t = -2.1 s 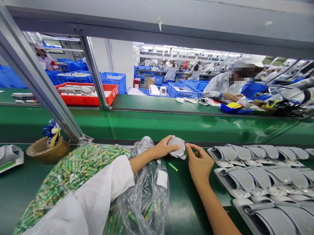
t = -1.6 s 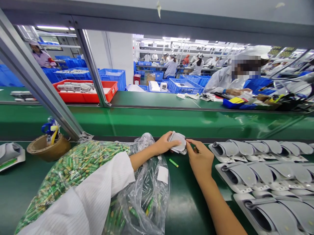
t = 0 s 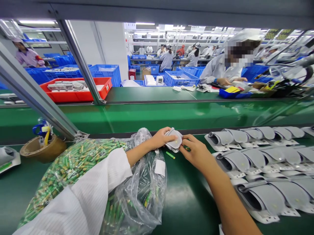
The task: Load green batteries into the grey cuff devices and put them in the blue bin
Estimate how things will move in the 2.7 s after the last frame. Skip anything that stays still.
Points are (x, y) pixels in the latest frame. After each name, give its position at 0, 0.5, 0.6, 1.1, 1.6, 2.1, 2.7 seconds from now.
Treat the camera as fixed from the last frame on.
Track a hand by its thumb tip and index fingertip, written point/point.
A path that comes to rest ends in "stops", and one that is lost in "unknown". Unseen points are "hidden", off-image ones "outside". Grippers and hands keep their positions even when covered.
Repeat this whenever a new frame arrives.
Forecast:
grey cuff device: (174, 139) (174, 135) (174, 133) (173, 132) (172, 132) (173, 134) (175, 139)
green battery: (186, 148) (184, 141) (183, 139) (180, 133) (181, 135) (181, 138) hidden
left hand: (180, 137)/(175, 134) (178, 131)/(173, 130) (177, 128)/(172, 128) (174, 126)/(173, 128) (175, 128)/(172, 128) (176, 130)/(173, 129) (180, 137)/(175, 132)
right hand: (180, 145)/(179, 146) (188, 142)/(180, 137) (190, 141)/(181, 137) (181, 139)/(178, 137) (177, 141)/(176, 139) (177, 140)/(182, 129) (181, 135)/(181, 136)

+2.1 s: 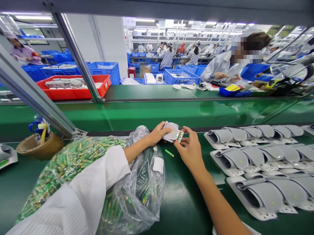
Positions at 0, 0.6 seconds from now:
left hand: (175, 128)/(172, 128) (178, 135)/(174, 130)
right hand: (176, 138)/(181, 127) (180, 133)/(180, 134)

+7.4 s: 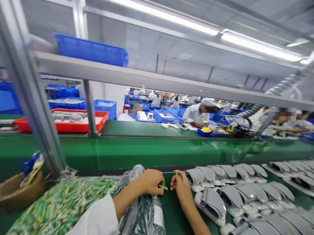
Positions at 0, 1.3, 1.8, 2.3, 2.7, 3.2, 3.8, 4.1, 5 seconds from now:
grey cuff device: hidden (171, 159) (173, 164) (169, 164) (170, 165) (171, 171) (168, 170) (168, 169) (171, 172)
green battery: (177, 174) (173, 175) (185, 169) (182, 170) (179, 171) (184, 176) (180, 172) (185, 179) (182, 181)
left hand: (161, 190)/(163, 189) (170, 158)/(166, 160) (174, 168)/(166, 165) (169, 164)/(162, 157) (171, 165)/(163, 158) (169, 162)/(164, 158) (166, 158)/(166, 160) (165, 158)/(166, 160) (169, 160)/(169, 162)
right hand: (173, 172)/(175, 171) (171, 169)/(166, 172) (181, 168)/(179, 169) (180, 171)/(179, 168) (180, 171)/(181, 173) (179, 173)/(179, 172) (182, 171)/(183, 176) (182, 174)/(181, 171) (176, 175)/(178, 176)

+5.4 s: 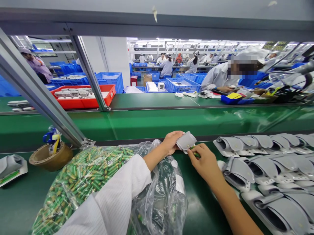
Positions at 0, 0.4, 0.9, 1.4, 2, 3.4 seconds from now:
grey cuff device: (186, 142) (185, 139) (185, 141) (185, 140) (183, 138) (182, 136)
green battery: (196, 154) (192, 145) (189, 148) (193, 146) (189, 143) (190, 140)
right hand: (188, 148)/(192, 155) (188, 146)/(194, 141) (192, 142)/(194, 153) (186, 145)/(187, 149) unknown

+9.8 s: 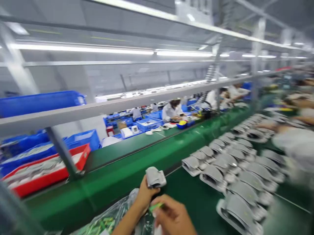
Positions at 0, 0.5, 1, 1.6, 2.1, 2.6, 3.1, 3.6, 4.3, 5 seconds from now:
grey cuff device: (155, 178) (157, 180) (160, 183) (162, 182) (157, 179) (157, 178) (158, 180) stops
green battery: (156, 206) hidden hidden hidden (161, 181) (161, 181) (163, 184) (166, 187) (165, 184) hidden
left hand: (162, 186)/(155, 171) (160, 196)/(155, 174) (159, 197)/(157, 177) (161, 198)/(157, 177) (157, 194)/(154, 175) (157, 194)/(155, 175) (158, 195)/(156, 177) stops
right hand: (152, 198)/(145, 197) (161, 179)/(164, 177) (164, 183)/(164, 185) (164, 186)/(167, 180) outside unknown

